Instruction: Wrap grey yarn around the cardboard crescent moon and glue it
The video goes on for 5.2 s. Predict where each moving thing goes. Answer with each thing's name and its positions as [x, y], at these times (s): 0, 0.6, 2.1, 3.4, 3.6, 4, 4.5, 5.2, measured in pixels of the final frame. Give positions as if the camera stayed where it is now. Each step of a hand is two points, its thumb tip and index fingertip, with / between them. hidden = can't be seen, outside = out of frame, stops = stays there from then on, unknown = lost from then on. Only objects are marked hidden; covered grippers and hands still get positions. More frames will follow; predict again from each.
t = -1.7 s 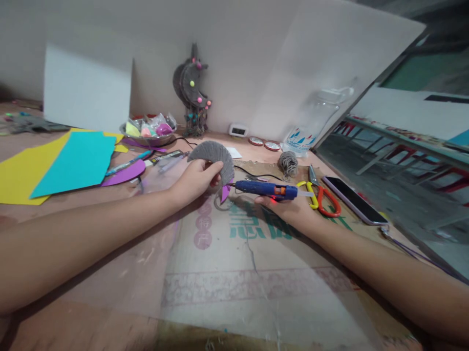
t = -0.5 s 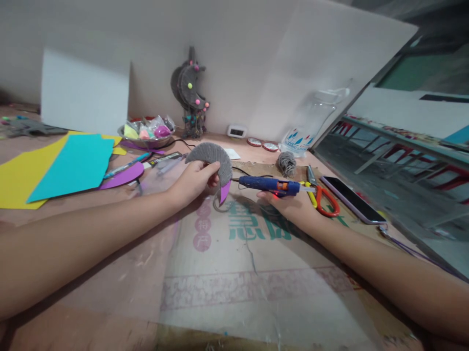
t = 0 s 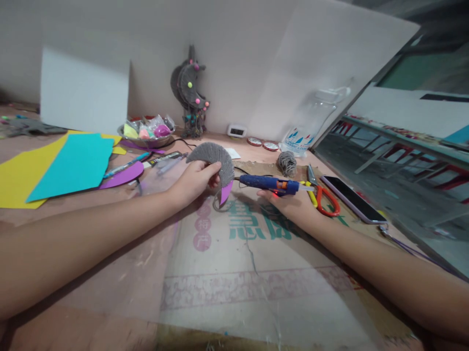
blue hot glue gun: [271, 184] [273, 183] [247, 142] stops
grey yarn strand: [218, 209] [218, 209] [218, 209] [248, 172] [239, 173] [235, 187] [240, 185] [241, 183]
left hand: [221, 163]/[218, 179] [219, 162]/[217, 177] [224, 161]/[218, 176] [223, 163]/[220, 178] [223, 163]/[220, 178] [224, 163]/[221, 178] [228, 169]/[224, 182] [230, 170]/[227, 183]
right hand: [257, 188]/[261, 188] [257, 188]/[261, 191] [250, 154]/[256, 146] [265, 162]/[264, 158] [250, 173]/[254, 173] [238, 191]/[239, 189] [243, 182]/[243, 186] [243, 182]/[243, 185]

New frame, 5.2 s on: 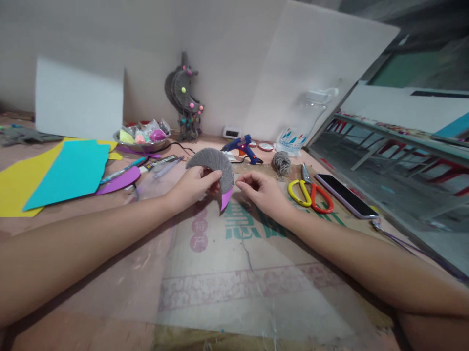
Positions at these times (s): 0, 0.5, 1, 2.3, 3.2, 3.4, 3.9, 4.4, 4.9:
yarn-wrapped crescent moon: [218, 161] [220, 161] [221, 163] [231, 163] [231, 163] [233, 162] [232, 163] [229, 164] [218, 158]
grey yarn strand: [235, 184] [236, 185] [236, 185] [236, 183] [229, 192] [224, 175] [221, 178] [227, 185] [231, 185]
left hand: [224, 172]/[222, 185] [225, 174]/[222, 187] [226, 175]/[222, 188] [227, 200]/[237, 179] [228, 194]/[234, 177] [223, 171]/[221, 169] [219, 167]/[218, 179] [228, 173]/[220, 187] [222, 169]/[213, 183]

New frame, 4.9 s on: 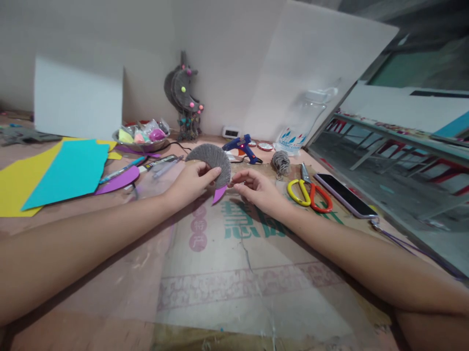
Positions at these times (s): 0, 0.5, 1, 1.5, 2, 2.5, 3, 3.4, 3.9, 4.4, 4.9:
yarn-wrapped crescent moon: [218, 158] [221, 161] [221, 161] [219, 160] [220, 160] [222, 162] [220, 160] [222, 161] [223, 162] [231, 163] [246, 154]
left hand: [222, 169]/[212, 182] [225, 175]/[214, 188] [224, 174]/[215, 187] [223, 172]/[215, 185] [224, 172]/[217, 185] [226, 174]/[219, 187] [224, 172]/[216, 185] [226, 174]/[219, 187] [226, 173]/[217, 188] [232, 183]/[224, 195] [228, 184]/[224, 196]
right hand: [233, 186]/[233, 180] [234, 185]/[235, 189] [235, 182]/[236, 187] [231, 188]/[231, 195] [234, 185]/[233, 185] [234, 187]/[232, 189] [236, 183]/[233, 182] [233, 188]/[234, 189] [238, 181]/[233, 184] [240, 178]/[239, 184] [248, 169]/[252, 180]

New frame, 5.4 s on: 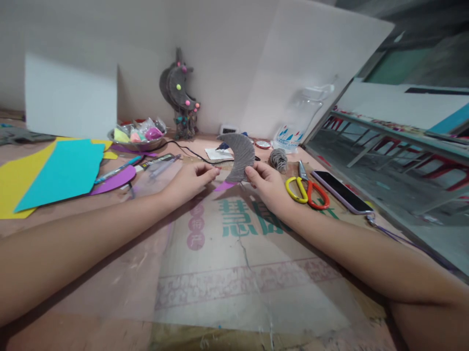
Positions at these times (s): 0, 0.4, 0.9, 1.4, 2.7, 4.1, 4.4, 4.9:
yarn-wrapped crescent moon: [243, 152] [244, 151] [244, 152] [235, 157] [229, 162] [218, 156] stops
grey yarn strand: [224, 171] [227, 174] [226, 181] [222, 173] [223, 181] [236, 186] [240, 177] [238, 179]
left hand: [221, 171]/[219, 180] [225, 179]/[221, 186] [226, 180]/[221, 188] [223, 173]/[217, 186] [225, 178]/[221, 189] [221, 172]/[213, 184] stops
right hand: [246, 167]/[250, 177] [247, 167]/[250, 176] [246, 167]/[249, 176] [242, 172]/[244, 180] [237, 176]/[238, 184] [249, 169]/[247, 180] [248, 165]/[249, 170] [258, 164]/[258, 175]

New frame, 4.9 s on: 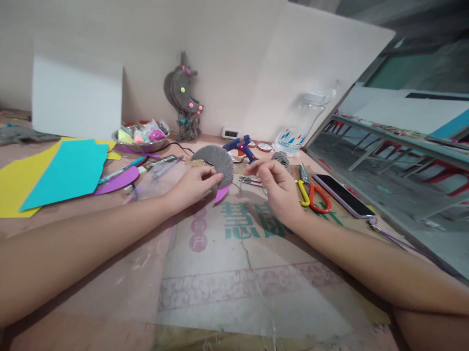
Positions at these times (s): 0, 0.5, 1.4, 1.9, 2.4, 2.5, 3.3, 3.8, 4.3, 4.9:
grey yarn strand: [241, 181] [242, 179] [238, 184] [235, 185] [235, 186] [235, 186] [237, 181] [243, 180] [263, 184] [250, 174]
right hand: [262, 167]/[261, 178] [251, 172]/[253, 179] [244, 178]/[248, 184] [236, 187]/[235, 183] [237, 189]/[237, 188] [238, 186]/[237, 189] [242, 179]/[243, 186] [259, 161]/[258, 171] [312, 134]/[303, 147] [274, 149]/[278, 148]

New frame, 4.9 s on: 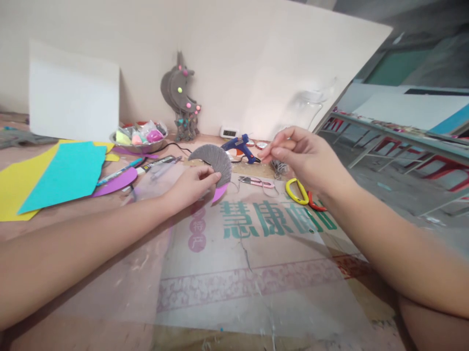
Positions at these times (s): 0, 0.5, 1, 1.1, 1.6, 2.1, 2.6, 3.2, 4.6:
grey yarn strand: [248, 173] [238, 181] [233, 181] [234, 182] [233, 189] [234, 188] [236, 181] [233, 191] [236, 188]
left hand: [223, 175]/[213, 185] [222, 176]/[214, 187] [224, 176]/[214, 187] [224, 177]/[215, 188] [225, 180]/[217, 191] [225, 180]/[216, 193] [225, 179]/[217, 192] [229, 187]/[215, 195] [225, 182]/[211, 190]
right hand: [271, 148]/[275, 146] [253, 172]/[247, 166] [236, 183]/[234, 176] [235, 184]/[232, 178] [232, 189]/[234, 196] [235, 185]/[234, 192] [235, 182]/[232, 182] [231, 192]/[236, 197] [253, 178]/[253, 177]

